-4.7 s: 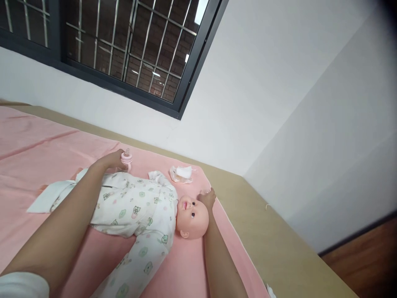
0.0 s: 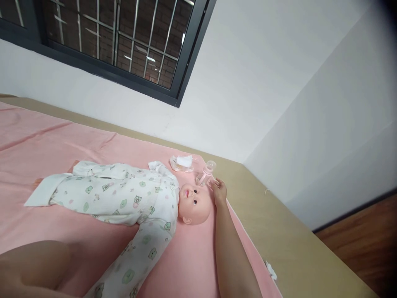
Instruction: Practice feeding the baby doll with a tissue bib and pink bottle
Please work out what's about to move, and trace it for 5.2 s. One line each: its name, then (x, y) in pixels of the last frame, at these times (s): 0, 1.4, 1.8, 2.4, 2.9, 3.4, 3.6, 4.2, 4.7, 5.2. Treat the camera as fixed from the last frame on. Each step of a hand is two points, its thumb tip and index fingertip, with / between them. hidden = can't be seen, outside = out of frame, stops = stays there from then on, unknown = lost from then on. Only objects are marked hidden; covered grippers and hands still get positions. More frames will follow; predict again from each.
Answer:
pink baby bottle: (205, 177) hidden (204, 174) (208, 169) (189, 157) (178, 159) (178, 156) (173, 154) (144, 148) (133, 153)
clear bottle cap: (211, 166) hidden (210, 166) (214, 160) (199, 142) (183, 145) (188, 149) (204, 151) (210, 174) (204, 181)

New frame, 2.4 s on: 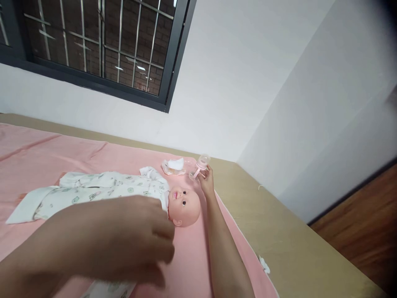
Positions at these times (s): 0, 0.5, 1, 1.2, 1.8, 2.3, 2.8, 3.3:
pink baby bottle: (198, 170) (176, 159) (164, 161) (164, 159) (159, 157) (133, 154) (122, 160) (121, 161)
clear bottle cap: (204, 161) (184, 144) (167, 147) (172, 151) (186, 151) (201, 175) (197, 182) (197, 183)
left hand: (165, 274)/(157, 273) (167, 162)/(164, 145) (165, 168)/(169, 152) (161, 169)/(170, 152) (157, 166)/(166, 148) (132, 159)/(135, 146) (119, 163)/(123, 152) (118, 166)/(120, 152)
right hand: (197, 173)/(206, 165) (174, 164)/(185, 144) (161, 173)/(174, 144) (167, 174)/(178, 143) (186, 153)/(195, 139) (198, 175)/(203, 167) (196, 179)/(201, 176) (197, 179)/(202, 177)

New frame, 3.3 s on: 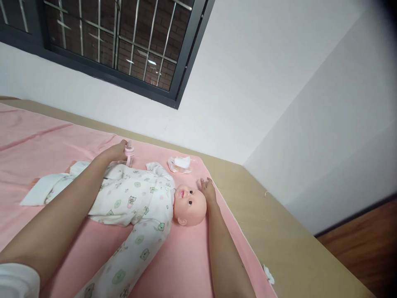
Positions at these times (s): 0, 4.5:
right hand: (202, 179)/(207, 177) (181, 214)/(171, 203)

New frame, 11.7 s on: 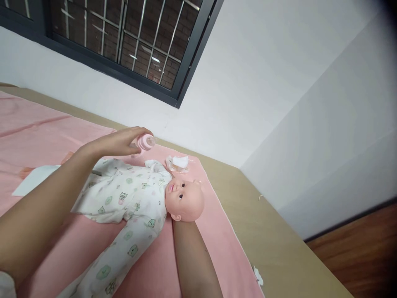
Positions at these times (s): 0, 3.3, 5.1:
pink baby bottle: (144, 142) (124, 151) (124, 151)
white tissue: (180, 161) (180, 161) (188, 168)
left hand: (140, 150)/(150, 140) (197, 189)/(191, 192) (165, 162)/(171, 154)

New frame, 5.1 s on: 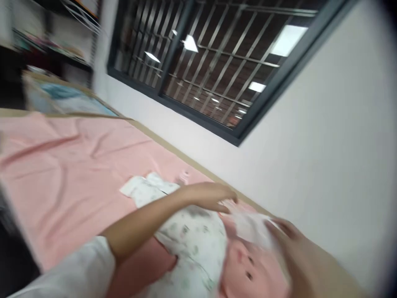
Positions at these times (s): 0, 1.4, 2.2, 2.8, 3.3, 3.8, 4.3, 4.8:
white tissue: (251, 228) (233, 257) (226, 264) (226, 252) (230, 246) (232, 245) (231, 248) (234, 241)
left hand: (232, 213)/(237, 206) (249, 259)/(238, 251) (236, 260)/(232, 255) (233, 247)/(228, 243) (231, 238)/(230, 246) (226, 231)/(239, 251) (227, 233)/(238, 254) (232, 224)/(240, 236)

